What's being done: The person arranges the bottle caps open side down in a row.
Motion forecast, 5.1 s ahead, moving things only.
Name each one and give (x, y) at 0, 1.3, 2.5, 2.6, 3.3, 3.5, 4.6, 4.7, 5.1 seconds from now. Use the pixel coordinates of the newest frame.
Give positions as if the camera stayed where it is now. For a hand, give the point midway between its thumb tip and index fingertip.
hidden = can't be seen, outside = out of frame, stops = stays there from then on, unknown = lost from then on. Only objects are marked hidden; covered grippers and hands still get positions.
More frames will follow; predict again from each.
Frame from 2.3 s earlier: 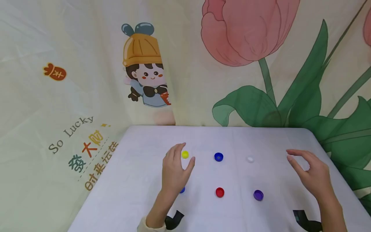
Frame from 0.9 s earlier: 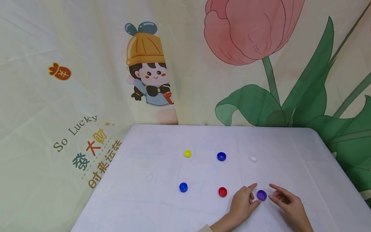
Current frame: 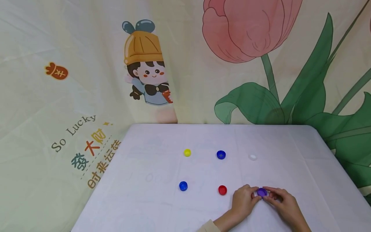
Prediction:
purple bottle cap: (262, 192) (264, 185) (263, 186) (263, 186) (264, 187) (263, 188) (264, 185) stops
left hand: (249, 190) (252, 184) stops
right hand: (253, 190) (255, 182) stops

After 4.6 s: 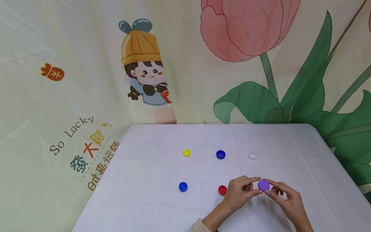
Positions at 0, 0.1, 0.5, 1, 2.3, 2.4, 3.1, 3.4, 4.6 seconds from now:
left hand: (250, 183) (250, 184) (251, 183) (250, 185) (250, 190) (250, 190) (247, 186) (234, 178) (211, 185)
right hand: (255, 183) (254, 183) (256, 182) (255, 185) (253, 191) (253, 191) (254, 189) (255, 186) (217, 185)

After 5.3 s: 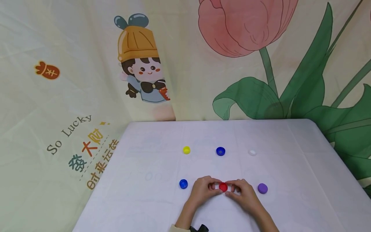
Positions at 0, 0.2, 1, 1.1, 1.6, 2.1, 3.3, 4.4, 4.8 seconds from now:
red bottle cap: (223, 187) (224, 187) (226, 179) (226, 178) (230, 178) (229, 179) (227, 179) (231, 183) (231, 181)
left hand: (212, 184) (212, 185) (215, 178) (215, 177) (217, 176) (214, 175) (214, 176) (218, 182) (218, 180)
right hand: (215, 186) (215, 186) (218, 179) (218, 177) (221, 178) (221, 178) (220, 180) (223, 182) (221, 179)

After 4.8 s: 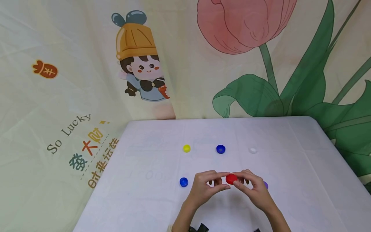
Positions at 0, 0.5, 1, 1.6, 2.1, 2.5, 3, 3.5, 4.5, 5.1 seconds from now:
red bottle cap: (231, 179) (231, 178) (230, 178) (225, 178) (223, 182) (223, 184) (223, 186) stops
left hand: (218, 179) (217, 178) (216, 177) (213, 177) (211, 180) (211, 182) (211, 184) (211, 184) (182, 177) (172, 178)
right hand: (221, 177) (221, 177) (220, 177) (216, 177) (214, 182) (213, 183) (214, 184) (214, 184) (210, 172) (179, 176)

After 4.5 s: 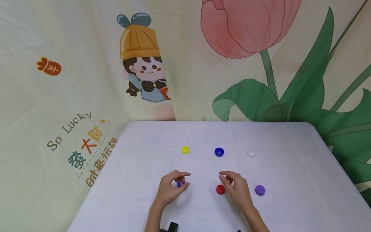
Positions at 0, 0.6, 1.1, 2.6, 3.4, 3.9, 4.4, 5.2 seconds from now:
blue bottle cap: (180, 184) (180, 184) (182, 183) (196, 177) (197, 178) (197, 177) (200, 177) (202, 178)
left hand: (180, 178) (170, 179) (171, 181) (184, 176) (185, 176) (185, 175) (188, 176) (190, 175)
right hand: (208, 173) (178, 177) (174, 182) (187, 176) (189, 176) (190, 175) (194, 175) (194, 174)

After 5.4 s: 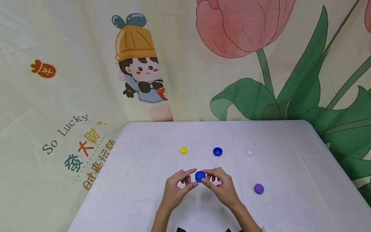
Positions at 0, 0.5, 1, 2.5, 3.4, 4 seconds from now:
blue bottle cap: (200, 177) (197, 177) (191, 174) (179, 184) stops
left hand: (187, 175) (186, 176) (180, 174) (169, 183) (156, 171) (164, 141)
right hand: (192, 174) (190, 175) (183, 173) (172, 182) (176, 172) (179, 140)

